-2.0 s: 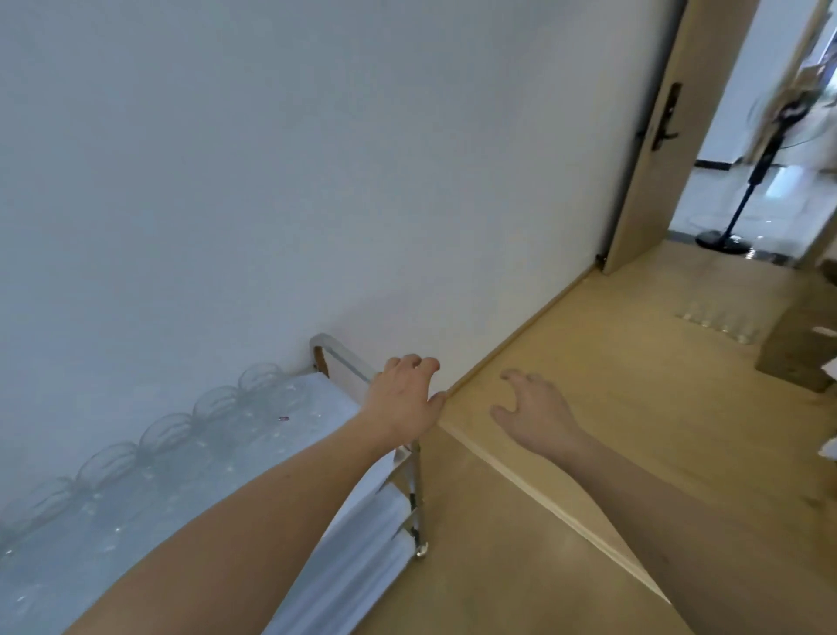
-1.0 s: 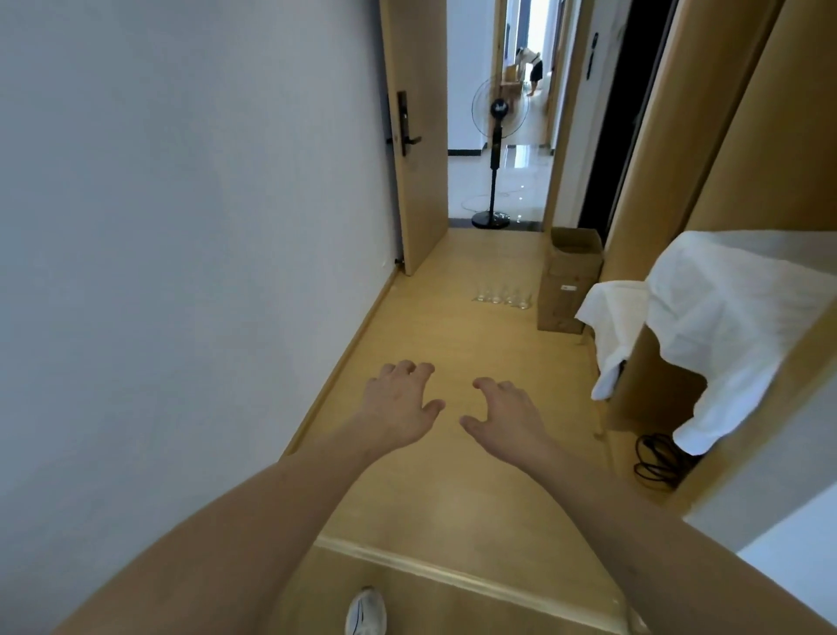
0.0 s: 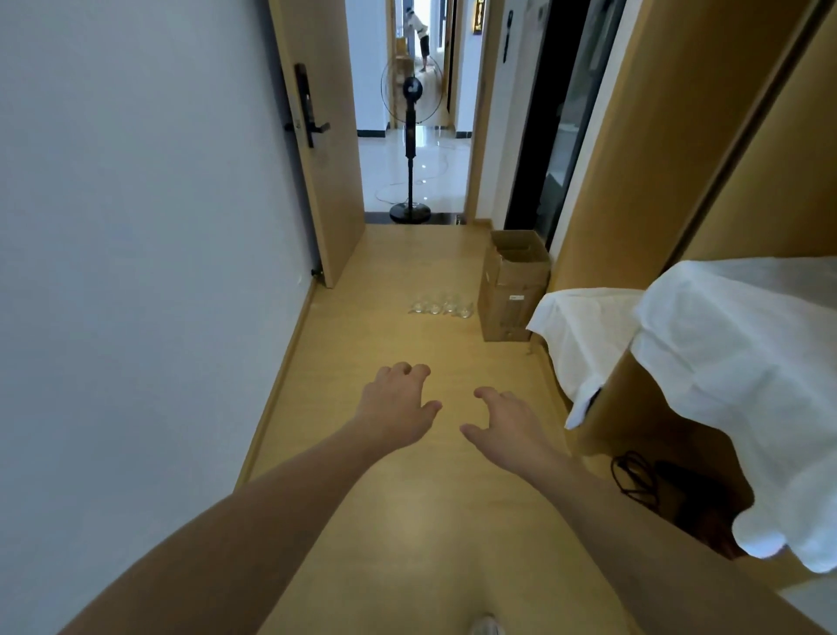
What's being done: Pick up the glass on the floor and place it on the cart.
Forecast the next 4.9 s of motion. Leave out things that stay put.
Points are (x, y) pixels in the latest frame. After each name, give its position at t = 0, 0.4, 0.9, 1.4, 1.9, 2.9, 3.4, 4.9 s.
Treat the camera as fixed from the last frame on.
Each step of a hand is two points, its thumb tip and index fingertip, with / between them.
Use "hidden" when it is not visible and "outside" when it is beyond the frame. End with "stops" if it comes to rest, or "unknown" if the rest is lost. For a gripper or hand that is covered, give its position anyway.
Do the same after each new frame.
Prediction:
clear glass mug: (420, 304) (420, 304) (420, 304) (420, 304) (420, 304) (420, 304) (420, 304) (411, 284)
left hand: (439, 400)/(424, 369) (436, 318)/(424, 300) (449, 256)/(438, 246) (433, 233)/(426, 225) (403, 202)/(399, 198) (420, 207)/(413, 209) (416, 229)/(409, 232) (411, 283)/(412, 284)
right hand: (460, 422)/(475, 389) (452, 335)/(464, 315) (461, 268)/(471, 257) (443, 244)/(452, 238) (415, 217)/(425, 216) (431, 212)/(437, 215) (434, 237)/(439, 244) (429, 290)/(427, 291)

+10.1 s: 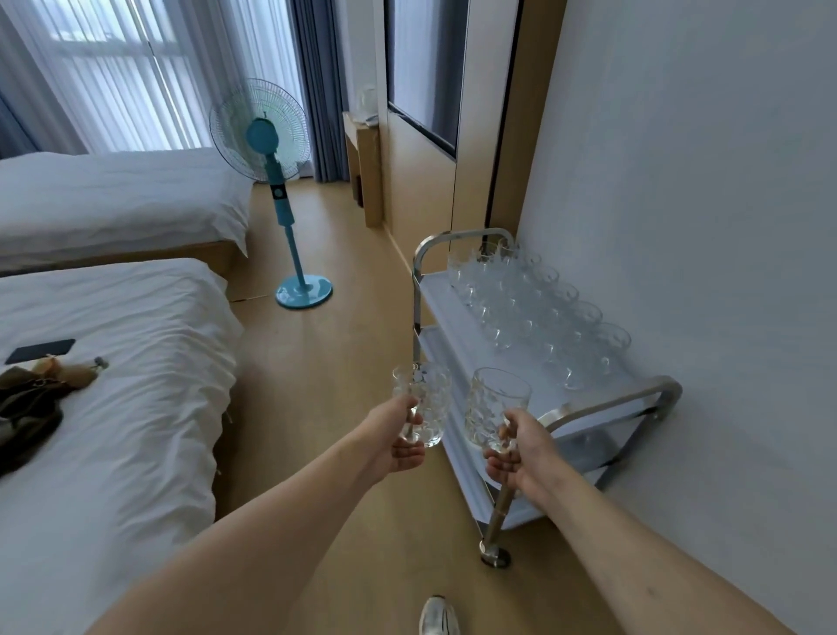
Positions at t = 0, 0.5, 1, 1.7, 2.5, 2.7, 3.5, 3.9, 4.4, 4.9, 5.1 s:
clear glass mug: (422, 403) (452, 353) (491, 340) (515, 331) (527, 335) (516, 331) (516, 331) hidden hidden hidden hidden
clear glass mug: (497, 410) (507, 368) (526, 363) (535, 360) (547, 361) (538, 362) (538, 362) hidden hidden hidden hidden
left hand: (416, 405)/(420, 424) (447, 357)/(447, 372) (484, 359)/(486, 362) (506, 359)/(509, 367) (525, 360)/(520, 371) (516, 360)/(515, 363) (651, 570)/(698, 554) outside unknown
right hand: (505, 414)/(499, 435) (507, 377)/(499, 389) (526, 376)/(514, 386) (524, 390)/(513, 389) (538, 380)/(533, 395) (531, 377)/(542, 399) (634, 616)/outside outside unknown

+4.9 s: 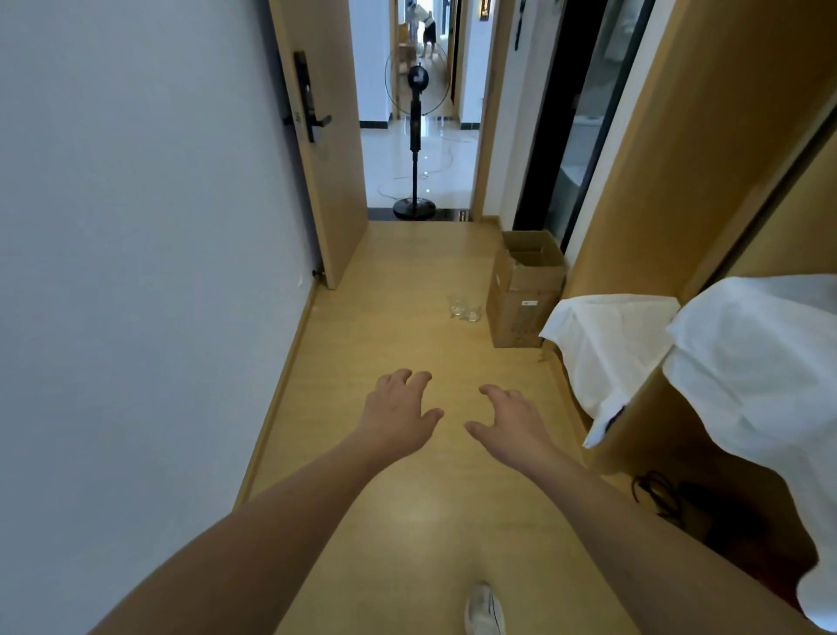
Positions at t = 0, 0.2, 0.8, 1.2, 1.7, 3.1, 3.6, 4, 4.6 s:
clear glass mug: (456, 306) (456, 306) (456, 306) (456, 306) (456, 306) (456, 306) (456, 306) (458, 306) (454, 241)
clear glass mug: (473, 312) (473, 312) (473, 312) (473, 312) (473, 312) (473, 312) (473, 312) (475, 312) (474, 250)
left hand: (442, 407)/(425, 371) (440, 366)/(425, 337) (461, 284)/(447, 269) (458, 254)/(447, 242) (439, 222)/(432, 217) (459, 231)/(452, 234) (450, 292)/(444, 294) (456, 309)/(455, 308) (452, 237)/(453, 238)
right hand: (465, 419)/(481, 385) (458, 375)/(473, 349) (475, 289)/(485, 276) (469, 263)/(480, 253) (448, 233)/(462, 229) (470, 238)/(478, 244) (460, 295)/(462, 301) (461, 303)/(458, 307) (473, 241)/(469, 242)

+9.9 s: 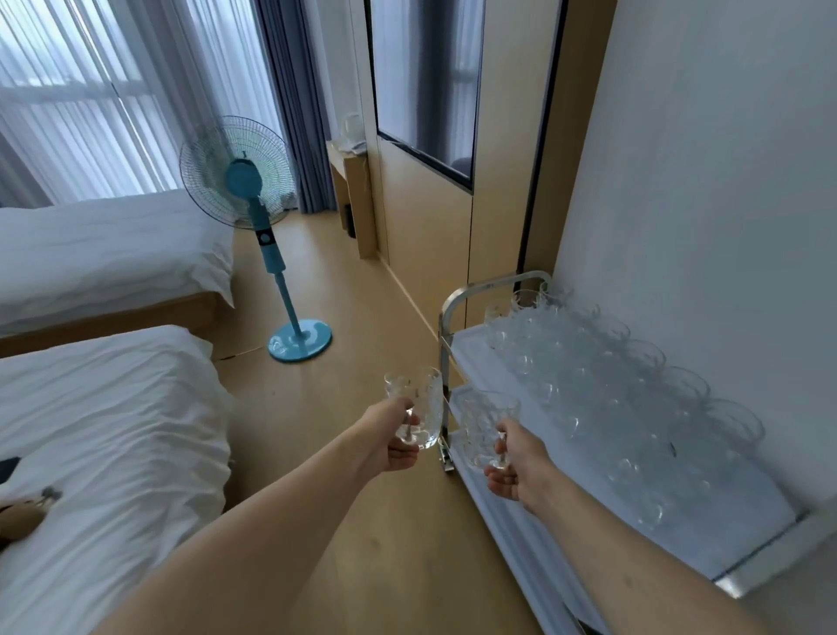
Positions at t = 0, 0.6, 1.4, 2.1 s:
clear glass mug: (415, 407) (437, 347) (472, 335) (480, 335)
clear glass mug: (488, 429) (485, 369) (497, 356) (503, 360)
left hand: (411, 405)/(418, 427) (437, 353)/(437, 364) (461, 348)/(464, 357) (484, 353)/(477, 363)
right hand: (497, 429)/(496, 448) (490, 376)/(489, 387) (494, 375)/(485, 378) (503, 376)/(495, 378)

